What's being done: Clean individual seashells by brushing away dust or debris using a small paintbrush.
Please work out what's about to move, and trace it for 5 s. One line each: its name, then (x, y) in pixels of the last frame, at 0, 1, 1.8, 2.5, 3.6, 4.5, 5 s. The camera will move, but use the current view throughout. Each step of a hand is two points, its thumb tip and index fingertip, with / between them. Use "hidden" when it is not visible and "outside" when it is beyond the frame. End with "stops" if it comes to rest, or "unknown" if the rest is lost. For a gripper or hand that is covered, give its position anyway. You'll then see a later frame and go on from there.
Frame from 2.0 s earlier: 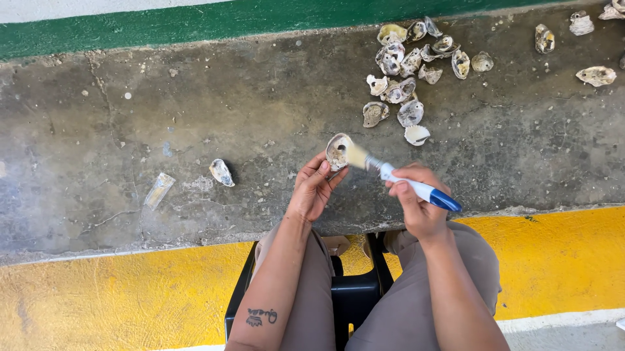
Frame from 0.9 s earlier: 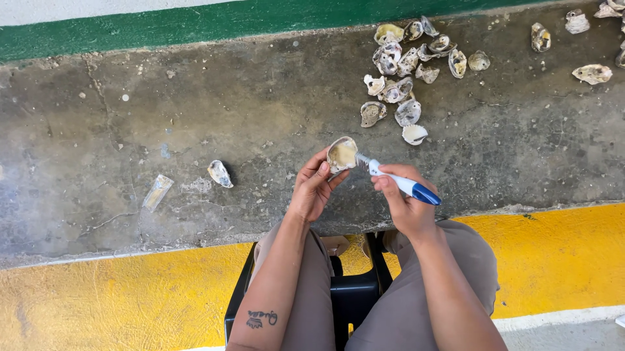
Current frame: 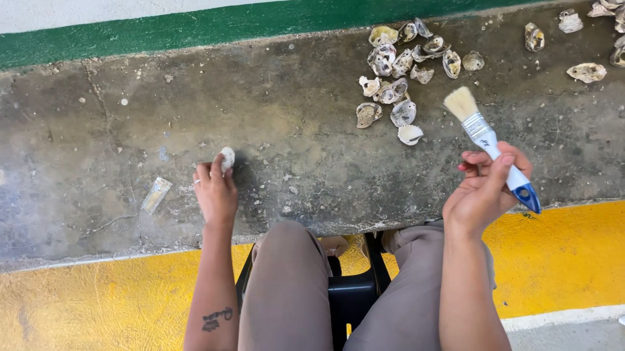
white and blue paintbrush: (491, 148) (493, 150) (403, 166) (408, 172) (397, 180) (368, 196) (377, 188)
mottled oyster shell: (227, 159) (231, 173) stops
white ribbed cockle shell: (410, 135) (418, 136) (340, 165) (337, 186) (326, 176) (330, 172) (331, 166)
left hand: (230, 171)/(221, 156) (409, 154)/(405, 139) (329, 175)/(336, 165) (331, 177)/(336, 168) (317, 170)/(325, 163) (314, 160)/(335, 156) (316, 158)/(335, 157)
right hand: (509, 159)/(502, 152) (514, 156)/(505, 148) (424, 156)/(408, 160) (428, 162)/(414, 169) (409, 182)/(399, 180) (361, 204)/(361, 196) (371, 199)/(375, 188)

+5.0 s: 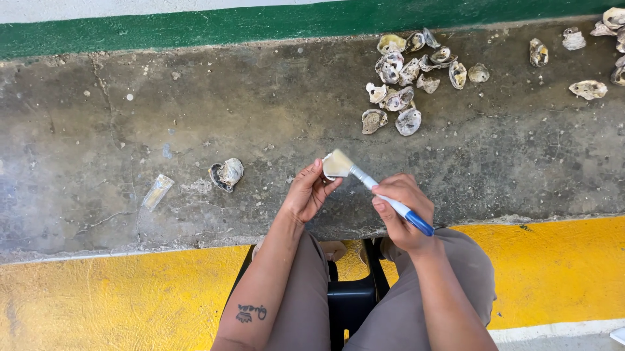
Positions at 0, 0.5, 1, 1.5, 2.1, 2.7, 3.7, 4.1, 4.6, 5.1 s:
white and blue paintbrush: (377, 190) (368, 190) (366, 195) (362, 186) (352, 191) (353, 186) (361, 191) (361, 194) (369, 192) (374, 183)
left hand: (316, 160)/(334, 160) (313, 160)/(328, 160) (313, 160)/(329, 155) (314, 161)/(324, 152) (310, 160)/(318, 153) (308, 159)/(317, 150) (314, 158)/(328, 153) (310, 156)/(328, 160) (313, 157)/(338, 168) (318, 160)/(339, 167)
right hand: (371, 201)/(374, 190) (362, 203)/(364, 191) (359, 206)/(362, 195) (360, 201)/(360, 188) (351, 203)/(350, 190) (351, 199)/(349, 186) (361, 197)/(363, 187) (361, 202)/(363, 194) (368, 195)/(371, 189) (373, 191)/(374, 182)

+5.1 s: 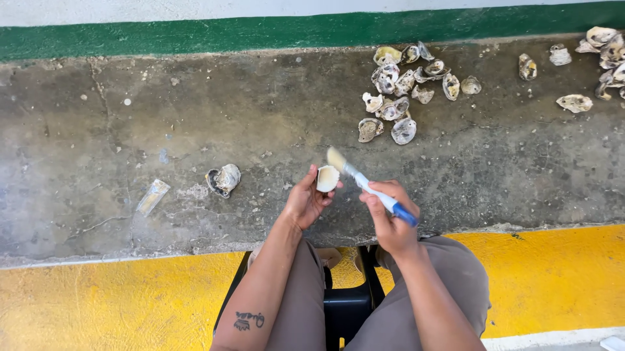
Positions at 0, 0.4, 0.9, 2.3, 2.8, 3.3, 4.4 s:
white and blue paintbrush: (371, 188) (374, 176) (374, 185) (361, 197) (405, 172) (380, 183) (469, 253)
white ribbed cockle shell: (327, 178) (333, 169) (327, 165) (328, 166) (331, 163) (331, 167) (340, 194)
left hand: (314, 165)/(335, 173) (320, 168)/(335, 157) (313, 167)/(328, 155) (311, 162)/(330, 156) (332, 177)/(330, 160) (340, 186)/(313, 153) (336, 223)/(323, 163)
right hand: (370, 196)/(371, 186) (371, 192)/(374, 181) (368, 199)/(371, 187) (361, 205)/(361, 195) (412, 187)/(411, 172) (380, 182)/(386, 177) (462, 249)/(505, 248)

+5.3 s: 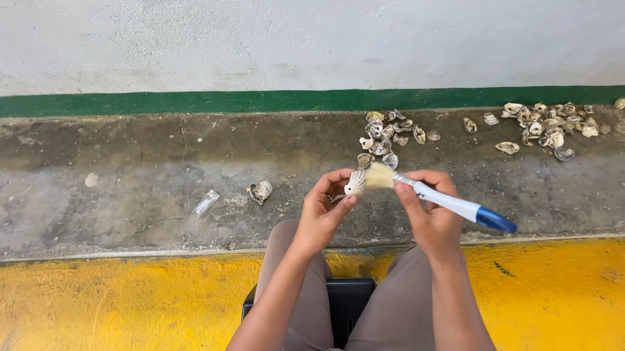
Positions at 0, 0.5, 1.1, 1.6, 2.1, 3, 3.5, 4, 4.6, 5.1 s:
white and blue paintbrush: (436, 198) (445, 211) (440, 204) (441, 219) (395, 239) (417, 233) (438, 225) (444, 224) (450, 226) (440, 239)
white ribbed cockle shell: (355, 182) (358, 189) (350, 188) (344, 180) (347, 179) (357, 183) (362, 189) (363, 190) (363, 184) (369, 180)
left hand: (357, 200)/(354, 174) (356, 206)/(355, 184) (349, 207)/(344, 184) (336, 194)/(332, 173) (336, 192)/(332, 172) (346, 197)/(344, 173) (356, 204)/(351, 179) (361, 206)/(355, 181) (360, 203)/(353, 175) (362, 202)/(356, 174)
right hand: (401, 188)/(409, 179) (404, 198)/(412, 189) (400, 197)/(408, 187) (401, 201)/(410, 192) (365, 223)/(377, 212) (384, 226)/(386, 219) (402, 219)/(407, 212) (405, 215)/(411, 208) (412, 215)/(419, 209) (400, 226)/(407, 218)

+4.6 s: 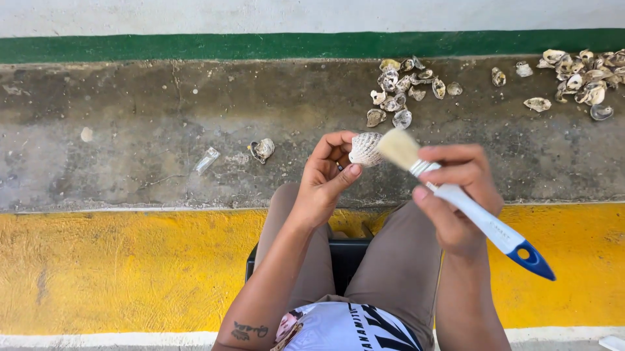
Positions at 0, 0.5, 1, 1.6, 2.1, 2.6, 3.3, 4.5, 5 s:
white and blue paintbrush: (461, 200) (448, 214) (448, 206) (462, 199) (440, 219) (441, 194) (434, 197) (441, 199) (453, 192)
left hand: (361, 170)/(356, 140) (364, 169)/(359, 137) (373, 175)/(369, 139) (376, 177)/(351, 114) (367, 173)/(355, 119) (361, 168)/(358, 127) (362, 169)/(347, 130) (347, 154)/(348, 120) (344, 151)/(346, 119)
right hand: (419, 185)/(428, 179) (404, 197)/(412, 189) (401, 194)/(408, 186) (417, 180)/(423, 173) (398, 197)/(402, 189) (407, 178)/(408, 168) (399, 190)/(401, 185) (405, 187)/(409, 181) (409, 177)/(416, 172)

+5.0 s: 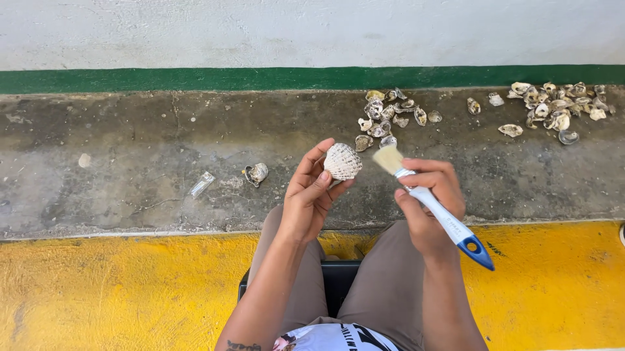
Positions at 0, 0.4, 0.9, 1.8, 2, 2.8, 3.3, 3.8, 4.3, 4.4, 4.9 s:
white and blue paintbrush: (432, 204) (418, 218) (413, 210) (406, 204) (414, 196) (415, 202) (421, 204) (407, 198) (416, 206) (422, 212) (391, 218)
white ribbed cockle shell: (343, 162) (346, 164) (346, 163) (350, 164) (348, 165) (353, 168) (349, 169) (351, 168) stops
left hand: (331, 170)/(332, 141) (330, 166)/(354, 158) (323, 162)/(357, 160) (328, 167)/(350, 162) (327, 166)/(350, 159) (331, 168)/(350, 153) (332, 168)/(352, 153) (333, 170)/(351, 154) (338, 168)/(357, 152) (336, 167)/(355, 152) (333, 169)/(355, 162)
right hand: (392, 192)/(397, 187) (382, 203)/(388, 198) (386, 192)/(387, 187) (371, 192)/(374, 183) (384, 180)/(390, 172) (384, 187)/(390, 182) (384, 191)/(390, 183) (374, 193)/(375, 183) (386, 183)/(393, 173) (388, 188)/(395, 180) (362, 199)/(370, 188)

